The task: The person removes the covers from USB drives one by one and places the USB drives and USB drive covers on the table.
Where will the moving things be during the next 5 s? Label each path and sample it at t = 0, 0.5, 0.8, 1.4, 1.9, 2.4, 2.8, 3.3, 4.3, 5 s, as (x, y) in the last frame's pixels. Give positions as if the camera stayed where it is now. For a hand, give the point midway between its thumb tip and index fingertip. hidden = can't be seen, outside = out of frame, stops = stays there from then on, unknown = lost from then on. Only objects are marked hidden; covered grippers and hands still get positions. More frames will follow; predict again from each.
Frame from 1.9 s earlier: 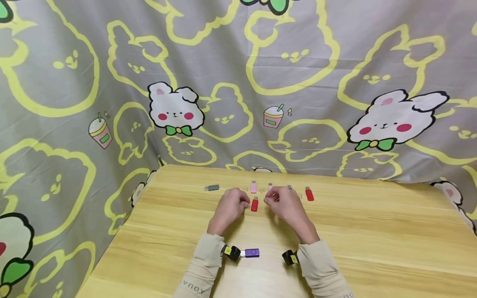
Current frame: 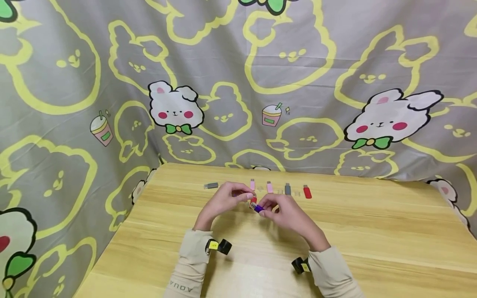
purple USB drive: (258, 209) (264, 206) (265, 207) (269, 206) (281, 206) (274, 205) stops
clear USB cover: (253, 205) (259, 205) (260, 206) (264, 204) (246, 190) (251, 195) (259, 201) (265, 205) hidden hidden
left hand: (254, 197) (262, 206) (262, 207) (261, 200) (247, 191) (252, 196) (260, 201) (267, 204) (215, 168) (212, 168)
right hand: (259, 214) (263, 211) (264, 212) (271, 212) (280, 203) (275, 205) (276, 206) (285, 202) (248, 197) (230, 202)

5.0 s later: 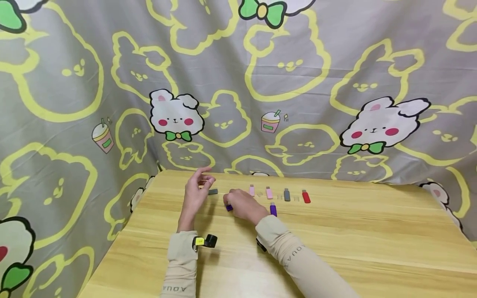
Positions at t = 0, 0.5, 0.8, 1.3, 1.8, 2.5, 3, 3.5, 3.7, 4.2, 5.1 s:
purple USB drive: (230, 206) (225, 203) (244, 189) (254, 189) (250, 193) (253, 199) (273, 198) (295, 209) stops
clear USB cover: hidden hidden hidden (247, 191) (245, 193) (250, 195) (228, 179) (254, 192) (260, 196) (278, 206) (285, 213)
left hand: (213, 174) (213, 171) (218, 173) (238, 186) (247, 191) (250, 195) (232, 181) (255, 193) (261, 197) (281, 207) (282, 202)
right hand: (231, 208) (226, 206) (238, 192) (256, 188) (254, 194) (252, 203) (273, 202) (295, 207) (293, 210) (296, 209) (297, 202)

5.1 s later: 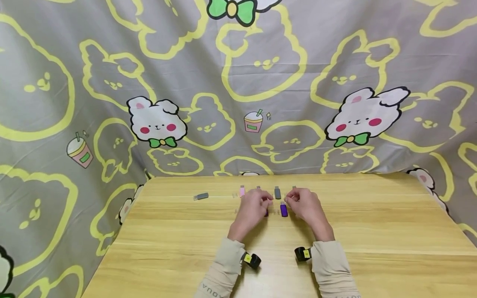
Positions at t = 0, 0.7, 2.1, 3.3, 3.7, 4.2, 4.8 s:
gray USB drive: (202, 196) (202, 196) (208, 193) (253, 196) (253, 199) (252, 202) (291, 196)
clear USB cover: (195, 198) (195, 198) (203, 191) (249, 193) (249, 196) (238, 191) (226, 186)
left hand: (272, 201) (177, 173) (184, 175) (251, 193) (252, 194) unknown
right hand: (286, 200) (222, 195) (208, 195) (254, 197) (255, 201) (257, 205) (291, 195)

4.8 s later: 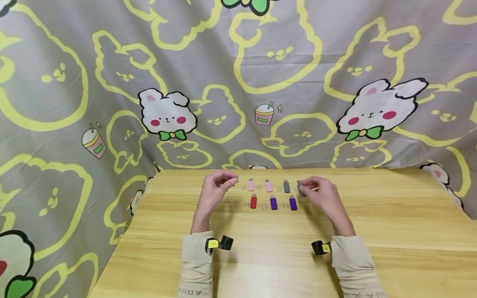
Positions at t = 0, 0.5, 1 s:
gray USB drive: (302, 190) (310, 201) (316, 205)
clear USB cover: (236, 179) (258, 187) (294, 200)
left hand: (237, 179) (259, 187) (293, 200)
right hand: (302, 188) (312, 199) (318, 202)

